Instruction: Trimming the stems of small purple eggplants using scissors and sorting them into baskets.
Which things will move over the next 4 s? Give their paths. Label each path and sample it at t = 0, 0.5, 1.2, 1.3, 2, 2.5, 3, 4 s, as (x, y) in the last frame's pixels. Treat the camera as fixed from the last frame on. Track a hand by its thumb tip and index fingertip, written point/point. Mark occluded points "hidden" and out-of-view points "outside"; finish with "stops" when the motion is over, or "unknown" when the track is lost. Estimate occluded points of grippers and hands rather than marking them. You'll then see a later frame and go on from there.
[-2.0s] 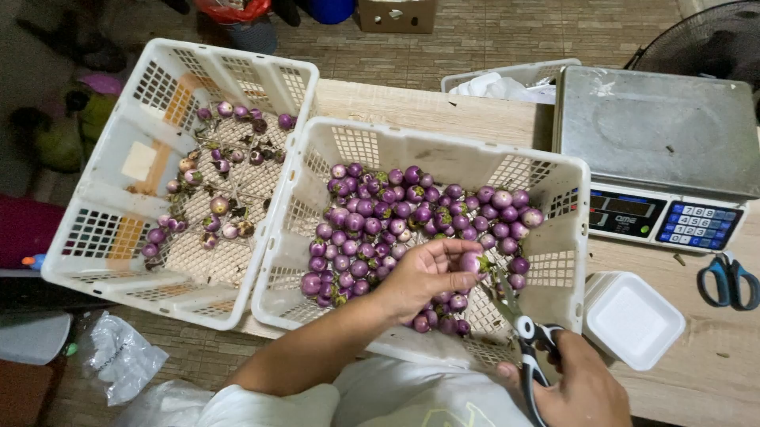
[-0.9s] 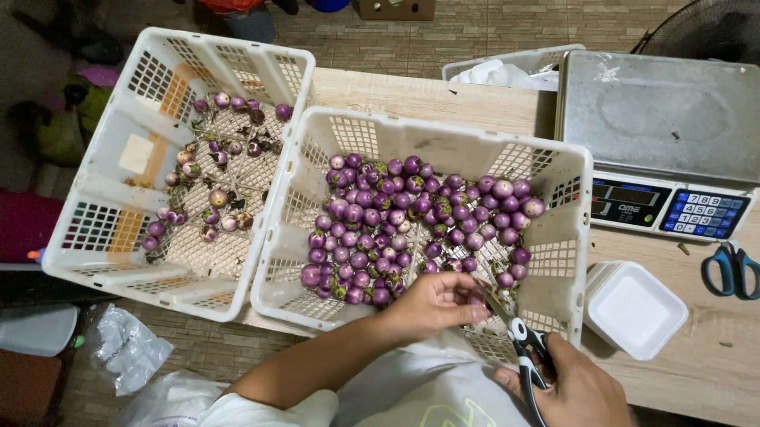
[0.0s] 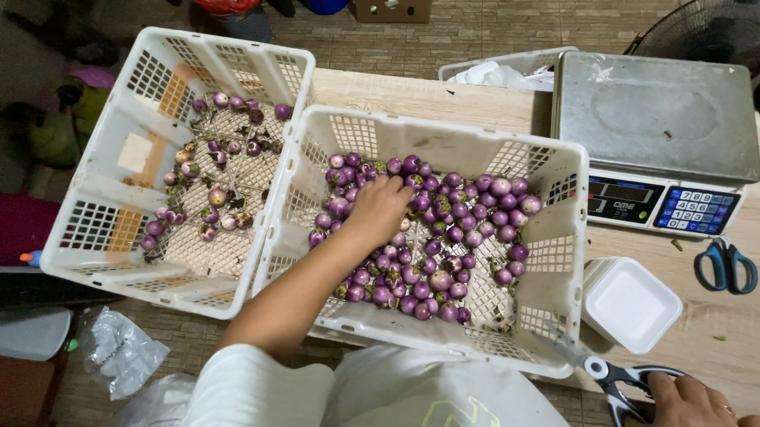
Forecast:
black and white scissors: (596, 368) (609, 350) (584, 335) (573, 329) (551, 311) (508, 307) (553, 301) (584, 324)
small yellowish purple eggplant: hidden hidden (228, 108) (209, 129) hidden hidden hidden hidden
small purple eggplant: hidden hidden hidden hidden (444, 207) (476, 284) hidden hidden
left hand: (389, 206)/(407, 199) (407, 199)/(410, 185) (318, 128)/(305, 96) (377, 173)/(395, 154) (448, 222)/(449, 197) (473, 297)/(482, 273) (421, 248)/(443, 225) (309, 190)/(295, 148)
right hand: (623, 420)/(650, 390) (620, 375)/(661, 380) (570, 365)/(606, 366) (565, 363)/(607, 354) (529, 336)/(563, 345) (491, 343)/(529, 344) (537, 335)/(554, 341) (559, 353)/(573, 357)

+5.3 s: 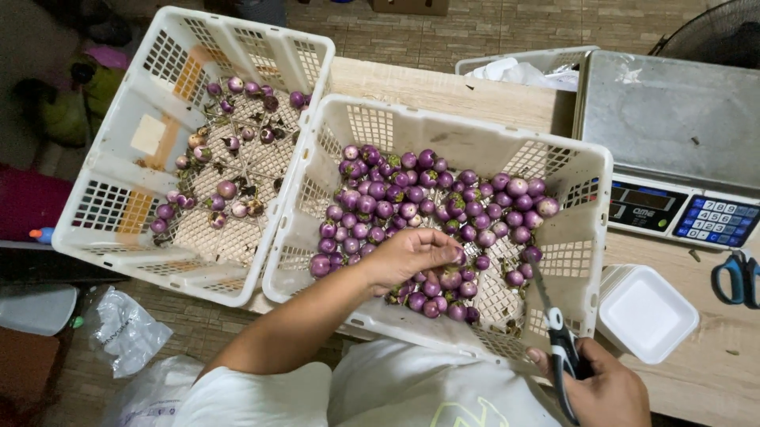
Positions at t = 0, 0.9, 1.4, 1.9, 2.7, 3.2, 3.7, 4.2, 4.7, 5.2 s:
black and white scissors: (555, 320) (524, 321) (558, 322) (546, 324) (521, 321) (516, 321) (533, 321) stops
small purple eggplant: (456, 255) (484, 292) hidden hidden hidden hidden hidden hidden hidden hidden
small purple eggplant: hidden hidden hidden hidden (476, 294) (466, 280) hidden hidden hidden hidden
left hand: (454, 255)/(458, 249) (492, 298)/(488, 280) (424, 234)/(431, 193) (392, 291)/(393, 288) (486, 307)/(497, 285) (467, 296)/(478, 272) (399, 226)/(392, 219) (410, 234)/(417, 211) (401, 243)/(426, 235) (329, 143)/(338, 141)
right hand: (535, 355)/(559, 366) (502, 353)/(542, 358) (535, 354)/(558, 374) (528, 354)/(549, 379) (492, 358)/(542, 355) (506, 358)/(530, 358) (518, 348)/(539, 368) (515, 348)/(536, 371) (517, 350)/(535, 365) (516, 348)/(530, 361)

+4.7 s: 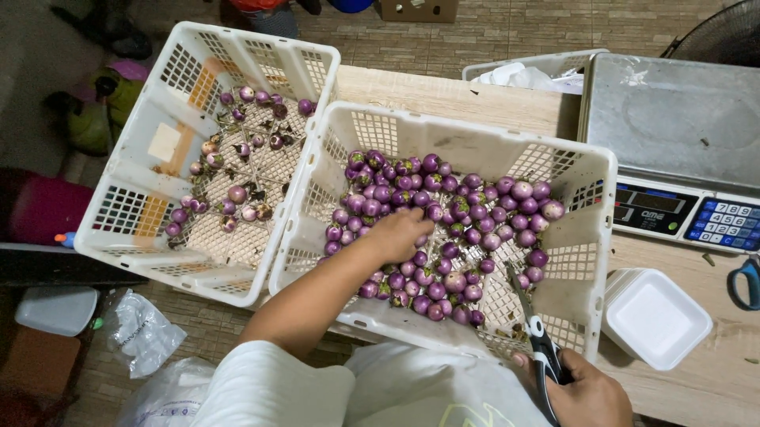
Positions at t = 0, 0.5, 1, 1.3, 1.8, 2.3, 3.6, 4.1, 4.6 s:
black and white scissors: (536, 326) (535, 325) (569, 314) (569, 311) (560, 312) (555, 313) (552, 306) (534, 288) (521, 274)
small purple eggplant: hidden hidden hidden hidden hidden hidden hidden (430, 268) (440, 252)
left hand: (405, 246)/(429, 238) (333, 149)/(341, 147) (393, 162)/(398, 189) (257, 139)/(216, 89) (385, 256)/(411, 241) (403, 259)/(406, 239) (389, 300)/(381, 279) (440, 286)/(437, 265) (445, 259)/(445, 243)
right hand: (519, 354)/(538, 369) (518, 352)/(534, 365) (544, 341)/(550, 340) (543, 338)/(554, 348) (536, 341)/(546, 350) (532, 343)/(542, 341) (537, 344)/(559, 363) unknown

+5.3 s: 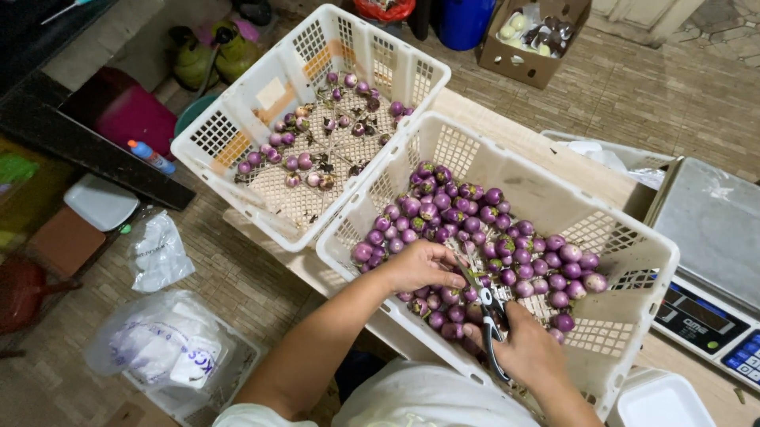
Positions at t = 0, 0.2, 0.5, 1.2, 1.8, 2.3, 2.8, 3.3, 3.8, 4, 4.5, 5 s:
black and white scissors: (486, 297) (485, 297) (493, 301) (576, 281) (528, 284) (523, 291) (545, 277) (555, 274) (554, 276) (554, 276) (550, 277) (546, 277)
small purple eggplant: hidden hidden hidden hidden (499, 256) (500, 256) (504, 255) (513, 250) (503, 227) (444, 182) hidden hidden
left hand: (461, 285)/(462, 272) (461, 283)/(460, 274) (461, 265)/(464, 252) (486, 287)/(483, 275) (504, 271)/(506, 253) (503, 269)/(504, 251) (505, 275)/(518, 251) (506, 267)/(517, 242) (504, 241)/(511, 222) (449, 198)/(445, 166) (424, 274)/(434, 260) (418, 273)/(425, 275)
right hand: (466, 326)/(495, 326) (472, 327)/(495, 335) (490, 323)/(498, 331) (551, 294)/(547, 312) (502, 303)/(533, 313) (517, 316)/(523, 339) (525, 296)/(531, 320) (530, 291)/(538, 320) (531, 292)/(534, 315) (532, 291)/(535, 318) (520, 295)/(534, 324) (517, 299)/(533, 327)

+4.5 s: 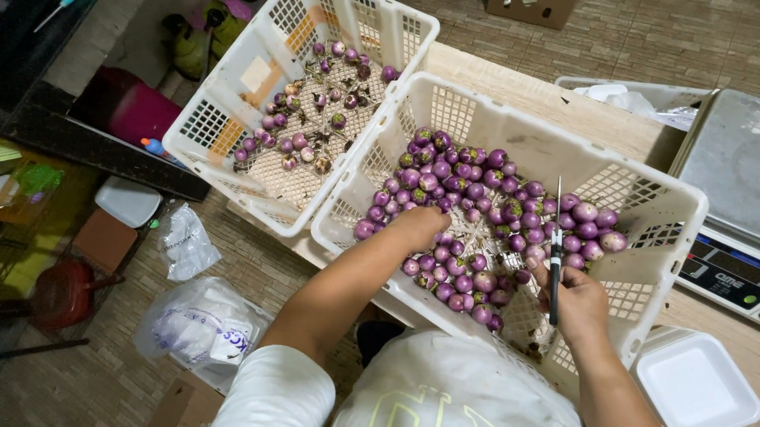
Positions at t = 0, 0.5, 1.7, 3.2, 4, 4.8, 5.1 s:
black and white scissors: (556, 242) (552, 241) (502, 261) (511, 253) (501, 261) (522, 244) (524, 243)
small cream and purple eggplant: hidden hidden hidden hidden (462, 221) (478, 229) (475, 228)
left hand: (430, 247)/(440, 232) (425, 245)/(433, 247) (474, 245)/(479, 225) (438, 292)/(433, 279) (467, 238)/(479, 214) (476, 224)/(488, 224) (476, 214)/(484, 229)
right hand: (524, 262)/(541, 291) (521, 267)/(540, 295) (510, 302)/(527, 276) (510, 293)/(524, 297) (512, 302)/(523, 288) (508, 272)/(520, 298) (509, 271)/(517, 282)

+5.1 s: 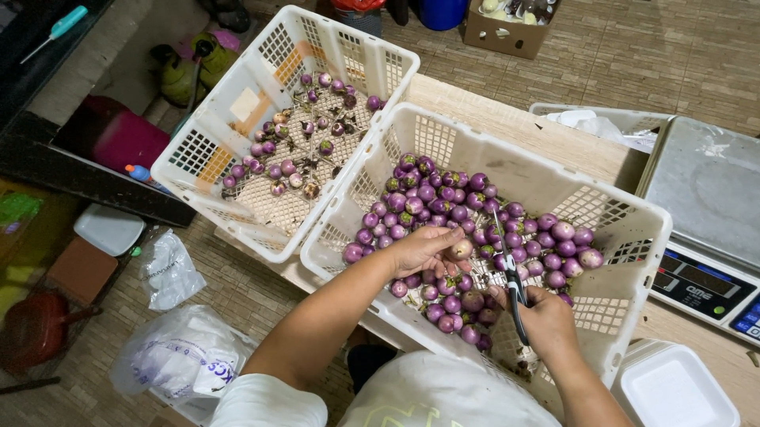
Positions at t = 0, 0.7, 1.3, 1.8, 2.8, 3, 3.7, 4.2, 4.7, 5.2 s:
black and white scissors: (508, 262) (507, 265) (506, 268) (504, 267) (484, 283) (482, 283) (505, 267) (505, 268) (487, 282) (516, 265)
small purple eggplant: hidden hidden hidden (402, 262) (454, 264) (451, 264) hidden hidden hidden hidden
left hand: (461, 235)/(469, 250) (392, 246)/(395, 240) (376, 280)/(398, 282) (399, 283)/(415, 269) (458, 272)/(454, 250) (459, 270)/(452, 249) (424, 282)/(429, 277) (438, 294)/(442, 285) (466, 273)/(468, 257) (455, 313)/(472, 294)
right hand: (495, 290)/(504, 300) (492, 292)/(507, 299) (503, 295)/(514, 298) (496, 294)/(506, 311) (486, 314)/(500, 322) (484, 316)/(506, 301) (492, 306)/(509, 313) (493, 293)/(511, 310) (489, 315)/(505, 318) (499, 289)/(509, 309)

